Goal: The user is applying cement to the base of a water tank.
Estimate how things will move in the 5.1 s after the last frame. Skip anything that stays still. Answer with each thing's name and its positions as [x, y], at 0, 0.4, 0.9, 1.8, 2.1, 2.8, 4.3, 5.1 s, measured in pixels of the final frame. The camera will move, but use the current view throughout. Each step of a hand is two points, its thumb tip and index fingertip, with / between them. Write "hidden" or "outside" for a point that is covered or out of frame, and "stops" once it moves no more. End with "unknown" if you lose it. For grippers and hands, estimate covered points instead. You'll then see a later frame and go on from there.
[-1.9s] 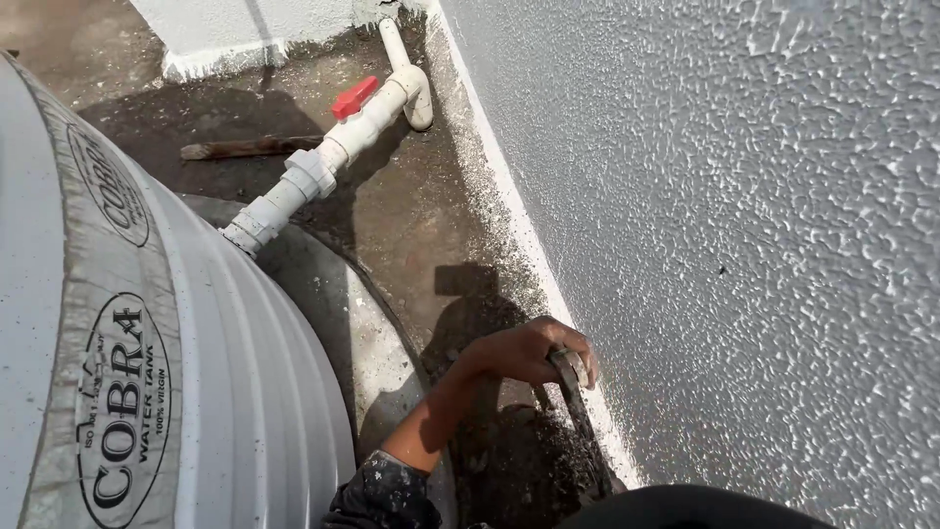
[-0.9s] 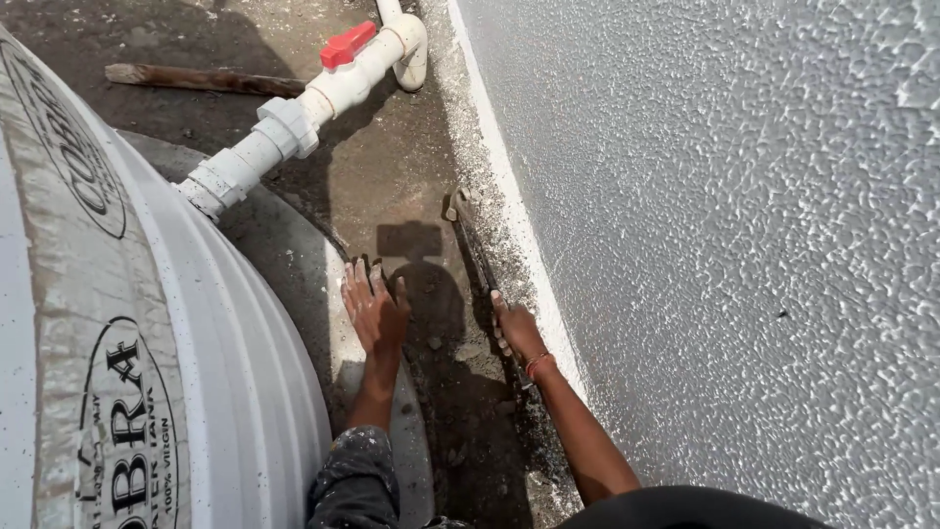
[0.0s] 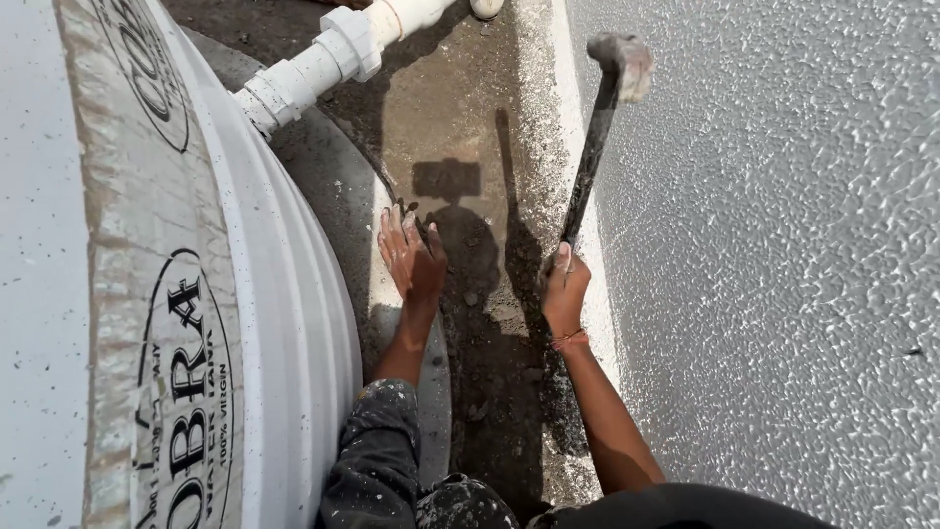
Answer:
claw hammer with black handle: [592, 154] [616, 105] [587, 165] [526, 221] [601, 159] [533, 239] outside outside
right hand: [565, 248]/[551, 276] [579, 215]/[565, 255] [576, 243]/[555, 281] [545, 265]/[544, 296] [568, 258]/[549, 284] [550, 268]/[546, 302] [539, 111]/[526, 151] [581, 47]/[555, 87]

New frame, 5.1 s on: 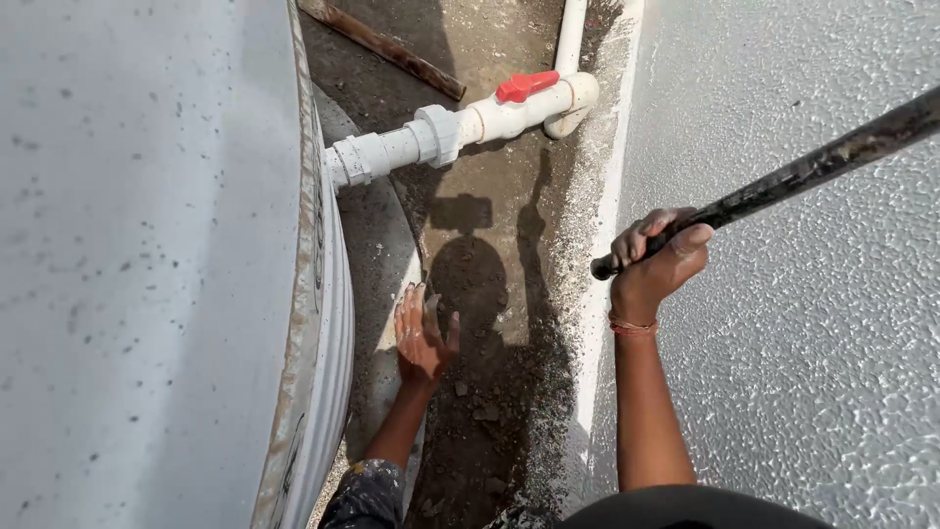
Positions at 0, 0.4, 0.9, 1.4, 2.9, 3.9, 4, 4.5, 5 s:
claw hammer with black handle: [822, 165] [498, 212] [513, 252] [833, 244] [475, 283] [784, 251] [592, 246] [639, 178] [626, 198]
left hand: [450, 313]/[428, 291] [442, 314]/[428, 294] [441, 314]/[424, 293] [434, 315]/[418, 293] [414, 316]/[396, 297] [414, 316]/[390, 294] [414, 313]/[390, 290] [417, 315]/[385, 292] [417, 319]/[384, 296]
right hand: [637, 238]/[602, 252] [527, 280]/[520, 312] [552, 312]/[537, 302] [676, 276]/[625, 265] [503, 319]/[499, 328] [589, 288]/[554, 283] [557, 335]/[528, 321] [546, 271]/[519, 281] [553, 275]/[526, 289]

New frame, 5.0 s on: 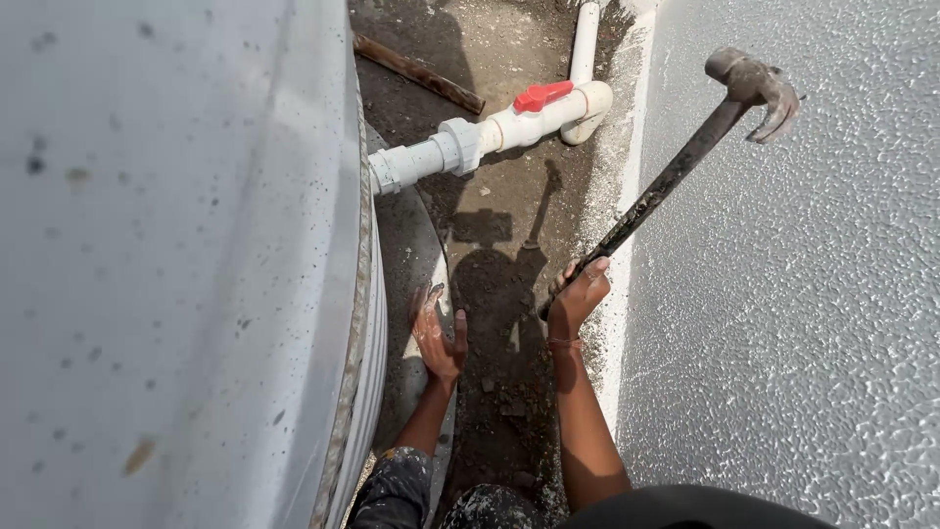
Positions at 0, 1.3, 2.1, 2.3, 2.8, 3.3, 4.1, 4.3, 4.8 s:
claw hammer with black handle: [661, 185] [750, 202] [487, 268] [559, 226] [475, 260] [602, 184] [556, 345] [512, 313] [514, 315]
left hand: [458, 310]/[426, 288] [461, 311]/[431, 288] [453, 312]/[432, 292] [454, 316]/[428, 299] [457, 311]/[433, 290] [458, 314]/[432, 294] [549, 359]/[561, 377] [493, 336]/[516, 353] [449, 339]/[443, 329]
right hand: [590, 264]/[563, 279] [606, 253]/[575, 255] [500, 299]/[500, 338] [562, 283]/[557, 319] [497, 275]/[483, 308] [560, 272]/[544, 290] [614, 366]/[597, 395] [655, 400]/[625, 402] [629, 407]/[619, 420]

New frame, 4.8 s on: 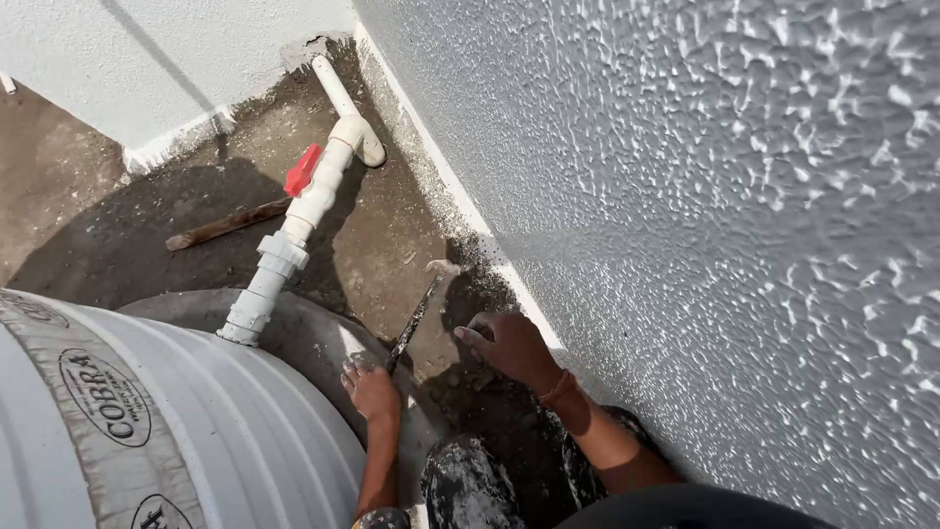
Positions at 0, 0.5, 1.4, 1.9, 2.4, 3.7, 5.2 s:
claw hammer with black handle: [416, 319] [440, 323] [389, 310] [389, 316] [396, 295] [354, 215] [396, 296]
left hand: [382, 376]/[374, 373] [450, 356]/[449, 376] [408, 329]/[415, 349] [398, 335]/[412, 353] [396, 314]/[408, 340] [379, 267]/[404, 293] [405, 320]/[421, 348]

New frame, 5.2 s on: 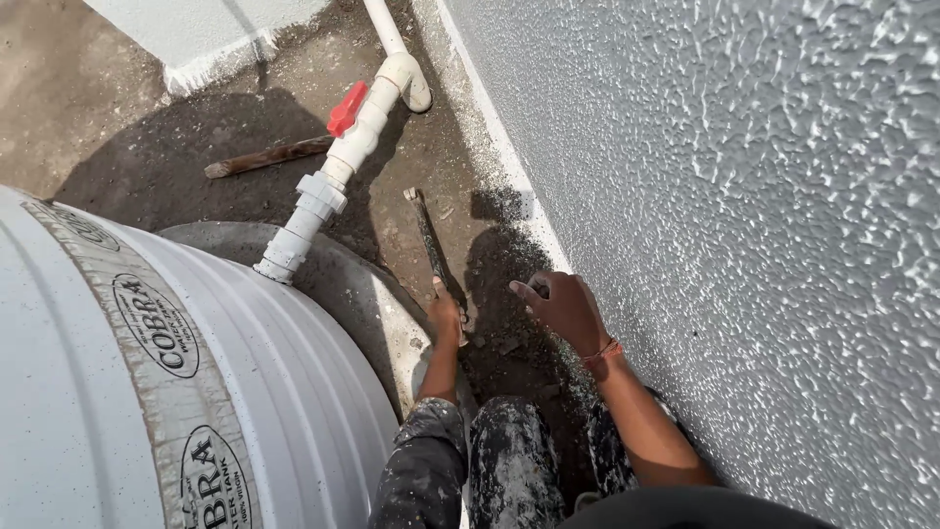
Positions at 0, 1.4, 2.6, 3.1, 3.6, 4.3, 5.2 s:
claw hammer with black handle: [432, 250] [374, 203] [491, 192] [439, 158] [447, 171] [467, 190] [457, 164]
left hand: [439, 275]/[453, 305] [415, 273]/[427, 292] [469, 307]/[503, 309] [431, 359]/[406, 343] [431, 362]/[409, 358] stops
right hand: [511, 288]/[527, 300] [516, 288]/[538, 312] [476, 296]/[474, 297] [452, 234]/[460, 265] [460, 243]/[473, 271] [455, 243]/[458, 253] [459, 217]/[464, 244]

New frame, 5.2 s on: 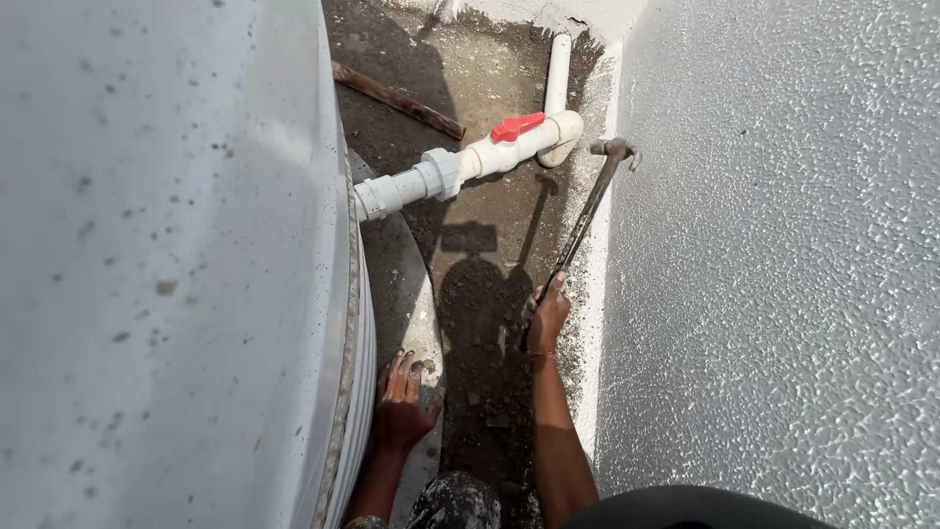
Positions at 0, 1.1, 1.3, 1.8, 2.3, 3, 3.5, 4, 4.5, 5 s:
claw hammer with black handle: [580, 231] [488, 281] [529, 260] [512, 300] [539, 338] [600, 412] [508, 383] [366, 514] outside outside
left hand: [438, 385]/[415, 368] [437, 386]/[414, 369] [439, 385]/[415, 366] [431, 384]/[413, 365] [423, 383]/[413, 365] [489, 350]/[479, 339] [521, 401]/[526, 425] outside outside outside
right hand: [549, 273]/[530, 297] [507, 327]/[510, 364] [521, 328]/[511, 353] [517, 374]/[513, 409] [531, 379]/[532, 409] [600, 396]/[604, 412] [537, 450]/[530, 468] [556, 443]/[542, 467] outside outside

